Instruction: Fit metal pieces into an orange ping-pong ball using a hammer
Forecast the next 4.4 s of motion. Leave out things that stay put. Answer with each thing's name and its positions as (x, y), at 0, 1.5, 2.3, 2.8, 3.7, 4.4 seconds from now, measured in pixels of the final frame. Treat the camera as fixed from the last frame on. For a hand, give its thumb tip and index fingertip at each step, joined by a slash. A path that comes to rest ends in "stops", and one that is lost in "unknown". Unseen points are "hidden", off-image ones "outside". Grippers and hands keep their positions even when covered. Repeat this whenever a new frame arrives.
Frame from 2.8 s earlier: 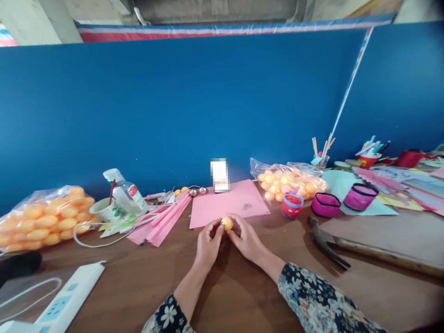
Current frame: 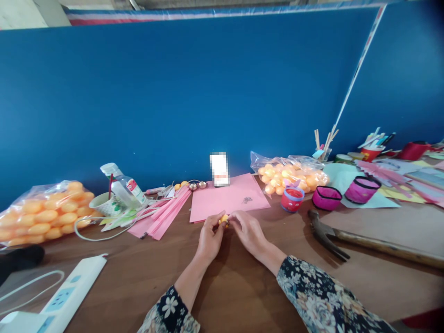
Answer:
right hand: (234, 221)/(229, 220) (233, 223)/(229, 221) (229, 224)/(227, 215) (230, 225)/(225, 215) (231, 223)/(225, 211) (231, 225)/(228, 215)

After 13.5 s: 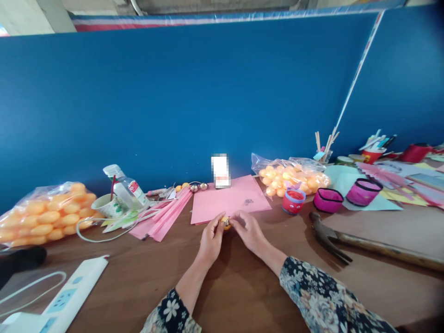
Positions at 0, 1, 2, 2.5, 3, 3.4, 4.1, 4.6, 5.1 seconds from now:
left hand: (224, 222)/(226, 212) (223, 222)/(227, 216) (225, 224)/(228, 217) (220, 221)/(225, 216) (218, 219)/(224, 217) (218, 218)/(223, 219) (216, 221)/(223, 220) (212, 211)/(223, 211) (211, 212)/(225, 213)
right hand: (233, 220)/(232, 221) (231, 224)/(229, 223) (233, 226)/(230, 223) (239, 215)/(239, 219) (241, 213)/(243, 217) (247, 207)/(243, 217) (240, 215)/(239, 224) (232, 219)/(234, 226) (232, 221)/(233, 228)

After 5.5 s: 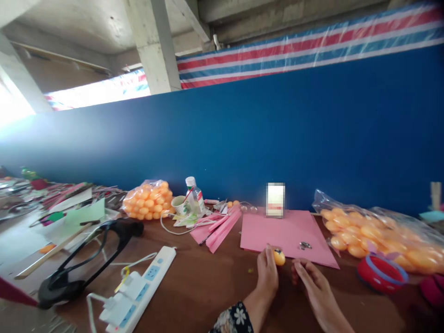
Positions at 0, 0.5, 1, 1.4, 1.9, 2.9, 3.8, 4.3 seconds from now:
orange ping-pong ball with metal fitting: (278, 257) (279, 256) (279, 256) (279, 256) (279, 256) (279, 251) (277, 249) (276, 248)
left hand: (267, 245)/(279, 250) (271, 245)/(281, 248) (273, 245)/(280, 248) (274, 245)/(281, 248) (275, 246)/(280, 247) (280, 250)/(275, 240) (280, 250)/(274, 240) (279, 249)/(271, 239)
right hand: (296, 265)/(294, 267) (320, 256)/(315, 250) (307, 249)/(299, 246) (311, 248)/(304, 245) (312, 250)/(304, 244) (311, 251)/(304, 246) (310, 250)/(303, 245) (308, 245)/(304, 244)

